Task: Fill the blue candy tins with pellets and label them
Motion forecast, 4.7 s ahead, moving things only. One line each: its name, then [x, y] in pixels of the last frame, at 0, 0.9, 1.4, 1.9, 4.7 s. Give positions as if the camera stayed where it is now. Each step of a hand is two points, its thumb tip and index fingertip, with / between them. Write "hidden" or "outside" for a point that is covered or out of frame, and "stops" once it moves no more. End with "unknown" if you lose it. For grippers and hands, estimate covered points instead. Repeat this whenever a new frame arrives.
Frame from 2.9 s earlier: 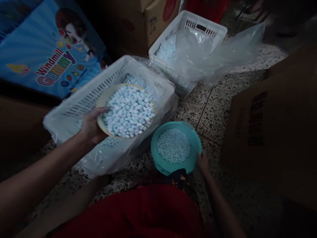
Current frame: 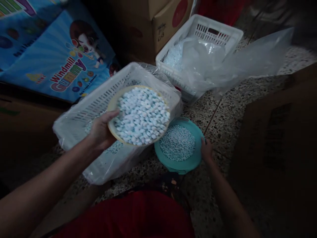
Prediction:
yellow plastic bowl: [139, 116] [177, 135] [149, 128] [132, 124] hidden
teal plastic basin of pellets: [179, 145] [182, 153] [181, 145] [180, 138] [175, 146]
left hand: [120, 111]/[128, 106] [158, 141]/[176, 144] unknown

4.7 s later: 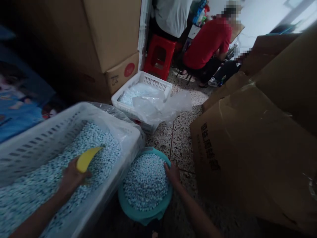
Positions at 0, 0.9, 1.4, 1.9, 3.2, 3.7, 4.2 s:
yellow plastic bowl: hidden [81, 172] [96, 181] hidden [144, 168] [152, 185] [127, 164]
teal plastic basin of pellets: [146, 185] [150, 185] [150, 182] stops
right hand: [164, 163]/[167, 163] [166, 163]/[170, 165] [165, 163]/[169, 165] [167, 164]/[168, 157] [158, 178]/[160, 160] [162, 175]/[159, 162] [159, 178]/[160, 162]

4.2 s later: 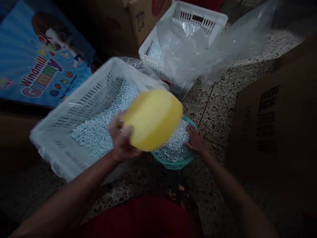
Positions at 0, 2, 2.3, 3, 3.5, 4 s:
yellow plastic bowl: [153, 120] [121, 112] [121, 112] [121, 112] hidden hidden
teal plastic basin of pellets: [175, 142] [178, 151] [193, 192] hidden hidden hidden
left hand: [145, 135]/[130, 116] [186, 123]/[177, 121] [192, 139]/[178, 141] unknown
right hand: [183, 141]/[186, 128] [192, 176]/[191, 174] unknown

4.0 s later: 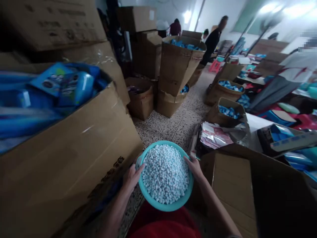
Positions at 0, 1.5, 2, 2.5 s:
teal plastic basin of pellets: [165, 175] [213, 84] [214, 68] [211, 60]
left hand: [143, 163]/[140, 170] [207, 78]/[204, 81] [210, 64]/[208, 67] [207, 57]/[205, 59]

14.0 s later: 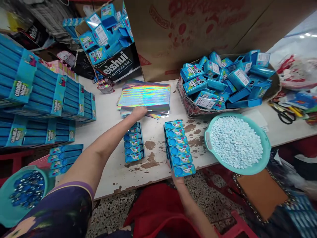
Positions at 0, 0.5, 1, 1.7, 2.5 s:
holographic label sheet: [145, 97] [148, 101] [205, 189] outside [247, 236]
left hand: [143, 112]/[145, 111] [129, 93]/[131, 95] [184, 213]/[176, 195] outside/[242, 216] outside

